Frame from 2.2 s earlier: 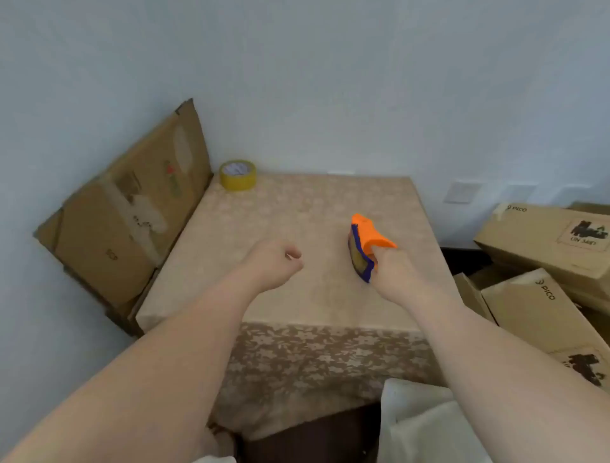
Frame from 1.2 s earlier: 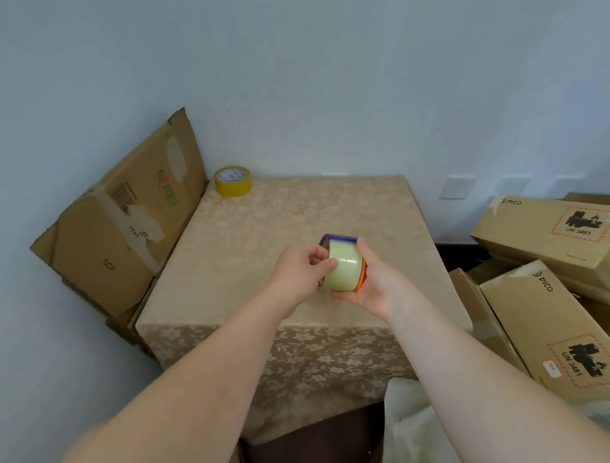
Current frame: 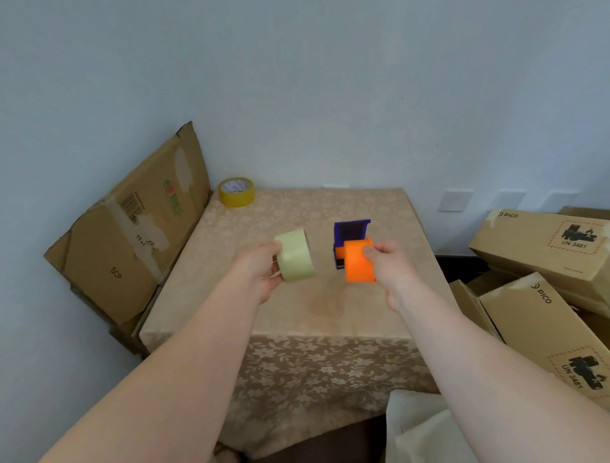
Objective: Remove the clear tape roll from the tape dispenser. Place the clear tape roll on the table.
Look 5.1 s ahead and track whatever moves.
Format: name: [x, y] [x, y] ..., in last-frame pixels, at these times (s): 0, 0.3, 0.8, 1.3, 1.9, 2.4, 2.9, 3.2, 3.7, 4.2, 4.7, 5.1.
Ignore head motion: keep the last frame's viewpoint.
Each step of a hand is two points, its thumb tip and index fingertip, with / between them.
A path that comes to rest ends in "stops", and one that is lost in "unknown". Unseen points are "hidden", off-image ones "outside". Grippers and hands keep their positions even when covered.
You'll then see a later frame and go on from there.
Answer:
orange and blue tape dispenser: [355, 251] [365, 250] [352, 276] [356, 284] stops
clear pale tape roll: [295, 254] [292, 252] [305, 255] [320, 253] [334, 254] [334, 265] [337, 269] [335, 274] [330, 268] [327, 268] [327, 273] [340, 274]
left hand: [281, 246]/[284, 241] [277, 247]/[280, 239] [288, 262]/[299, 246] [316, 256]/[317, 247] [331, 271]/[330, 261] [331, 284]/[325, 276] [330, 287]/[333, 277] [332, 292]/[328, 285] [325, 281]/[322, 272] [332, 271]/[333, 258] [327, 284]/[334, 272] [337, 292]/[341, 278]
right hand: [363, 246]/[363, 244] [370, 266]/[365, 258] [351, 271]/[349, 284] [326, 265]/[325, 260] [324, 260]/[323, 252] [322, 257]/[316, 254] [316, 258]/[317, 252] [325, 243]/[323, 257] [331, 252]/[332, 258] [324, 260]/[328, 258] [328, 251]/[341, 248] [345, 245]/[346, 245]

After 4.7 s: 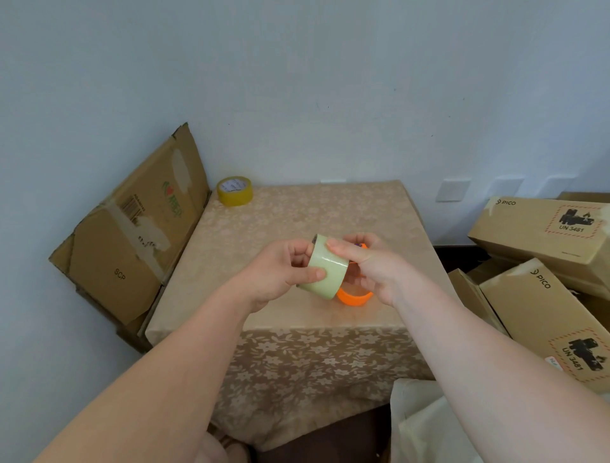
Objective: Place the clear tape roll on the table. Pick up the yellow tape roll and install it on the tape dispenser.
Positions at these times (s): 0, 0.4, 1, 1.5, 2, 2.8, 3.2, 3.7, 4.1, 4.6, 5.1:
clear pale tape roll: [325, 266] [337, 267] [335, 229] [358, 203] [386, 179] stops
yellow tape roll: [234, 191] [234, 191] [234, 191] [234, 191] [234, 191] [234, 188] [237, 202] [275, 203] [288, 233] [288, 254] [293, 250]
left hand: [324, 276]/[330, 264] [334, 283]/[337, 270] [324, 238]/[331, 226] [320, 197]/[326, 192] [320, 194]/[325, 191] [254, 196]/[254, 189] [247, 207]/[242, 195] [270, 192]/[274, 194] [278, 214]/[286, 217] [283, 238]/[291, 241] [292, 250]/[296, 238]
right hand: [324, 244]/[337, 241] [341, 238]/[342, 237] [347, 209]/[339, 204] [365, 194]/[350, 193] [373, 194]/[371, 186] [306, 222]/[312, 214] [307, 221]/[311, 216] [304, 198]/[308, 196] [297, 218]/[288, 204] [301, 245]/[295, 222] [308, 245]/[300, 227]

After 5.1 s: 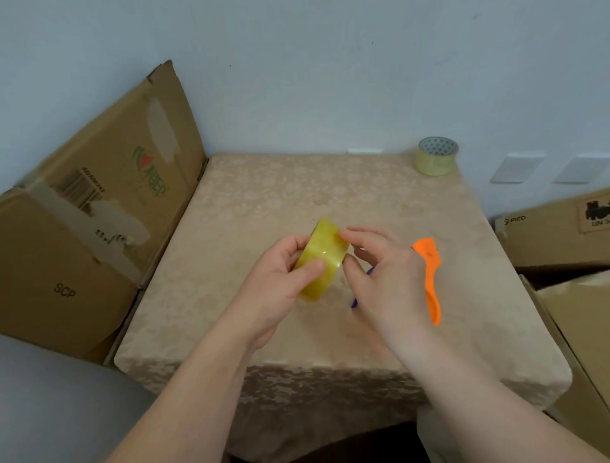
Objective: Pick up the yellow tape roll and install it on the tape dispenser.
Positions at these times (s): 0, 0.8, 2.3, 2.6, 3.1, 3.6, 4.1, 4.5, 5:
orange and blue tape dispenser: [415, 282] [415, 282] [371, 224] [356, 220] [338, 234] [353, 224] [355, 213] [354, 223] [350, 221]
yellow tape roll: [321, 259] [323, 267] [325, 276] [326, 276] [334, 291] [343, 279] [354, 259] [362, 262] [367, 259]
left hand: [323, 265]/[329, 245] [338, 296]/[339, 276] [312, 253]/[322, 248] [306, 249]/[320, 243] [304, 257]/[319, 256] [306, 232]/[321, 268] [330, 266]/[338, 291] [345, 267]/[349, 320] [342, 258]/[357, 262]
right hand: [347, 255]/[336, 228] [370, 262]/[362, 248] [357, 274]/[357, 243] [354, 285]/[351, 243] [358, 264]/[337, 242] [374, 255]/[346, 220] [383, 229]/[349, 207] [362, 241]/[355, 235] [409, 216]/[364, 222]

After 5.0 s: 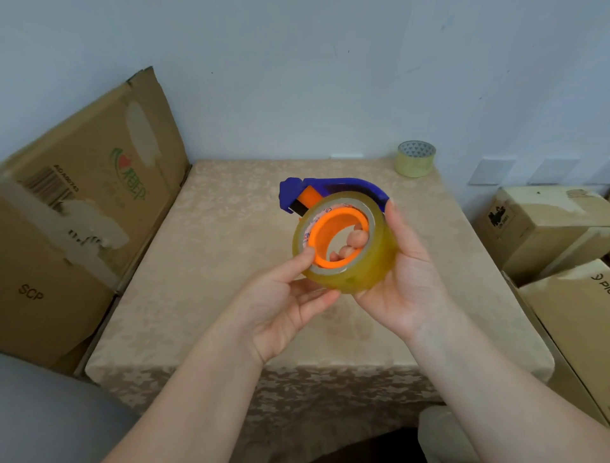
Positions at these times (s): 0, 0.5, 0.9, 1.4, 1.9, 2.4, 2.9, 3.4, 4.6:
orange and blue tape dispenser: [332, 215] [323, 202] [333, 223] [348, 230] [354, 237] [354, 244] [357, 243] [359, 245] [348, 226]
yellow tape roll: [344, 242] [324, 235] [325, 262] [336, 263] [340, 264] [341, 266] [342, 260] [346, 260] [331, 250]
left hand: [323, 248]/[339, 253] [304, 237]/[311, 240] [299, 237]/[300, 243] [320, 239]/[311, 231] [342, 275]/[319, 221] [314, 252]/[322, 224] [342, 275]/[324, 211] [327, 263]/[317, 246] [354, 296]/[312, 213]
right hand: [386, 201]/[343, 210] [387, 202]/[327, 222] [332, 247]/[326, 249] [347, 248]/[335, 245] [353, 249]/[339, 250] [351, 251]/[339, 255] [353, 248]/[330, 257] [360, 245]/[341, 252] [343, 249]/[321, 243]

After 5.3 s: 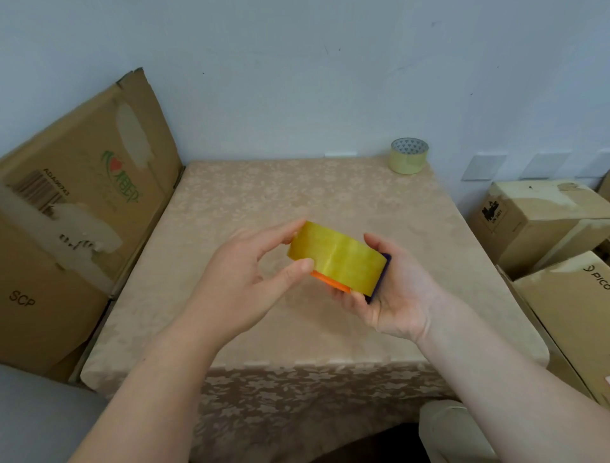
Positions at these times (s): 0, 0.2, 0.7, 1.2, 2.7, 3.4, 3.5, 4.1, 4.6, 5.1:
orange and blue tape dispenser: [353, 277] [328, 285] [322, 302] [326, 322] [331, 334] [294, 291] [297, 282] [306, 276] [291, 283] [309, 253]
yellow tape roll: [337, 258] [325, 264] [318, 262] [304, 272] [307, 284] [266, 272] [268, 266] [304, 303] [302, 257] [321, 223]
left hand: [316, 267]/[312, 216] [335, 286]/[326, 227] [342, 290]/[321, 252] [303, 260]/[312, 250] [288, 258]/[289, 245] [251, 273]/[242, 257] [255, 266]/[244, 255] [273, 247]/[270, 240] [263, 223]/[267, 234] [262, 204]/[270, 218]
right hand: [351, 238]/[318, 266] [348, 240]/[300, 286] [351, 235]/[330, 264] [301, 290]/[297, 267] [307, 267]/[288, 262] [308, 326]/[288, 285] [312, 310]/[290, 278] [316, 306]/[283, 282] [294, 331]/[296, 288] [295, 299]/[337, 268]

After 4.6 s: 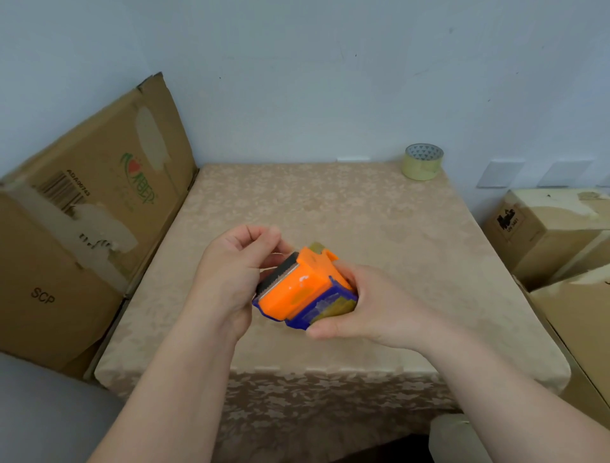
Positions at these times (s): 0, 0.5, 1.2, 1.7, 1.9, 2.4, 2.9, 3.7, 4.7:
orange and blue tape dispenser: [305, 289] [324, 260] [330, 246] [306, 266] [306, 265] [315, 261] [309, 265] [359, 225] [341, 216]
yellow tape roll: [316, 263] [336, 229] [345, 216] [323, 234] [323, 232] hidden hidden [338, 257] [327, 237]
left hand: [278, 228]/[283, 239] [279, 209]/[287, 223] [258, 194]/[271, 208] [242, 196]/[255, 208] [235, 193]/[248, 207] [272, 214]/[265, 210] [268, 213]/[269, 210] [317, 256]/[327, 254] [273, 231]/[278, 235]
right hand: [308, 338]/[309, 294] [308, 305]/[352, 275] [309, 286]/[338, 255] [303, 311]/[315, 276] [304, 310]/[314, 277] [308, 287]/[324, 269] [302, 291]/[321, 274] [384, 211]/[346, 236] [348, 232]/[353, 237]

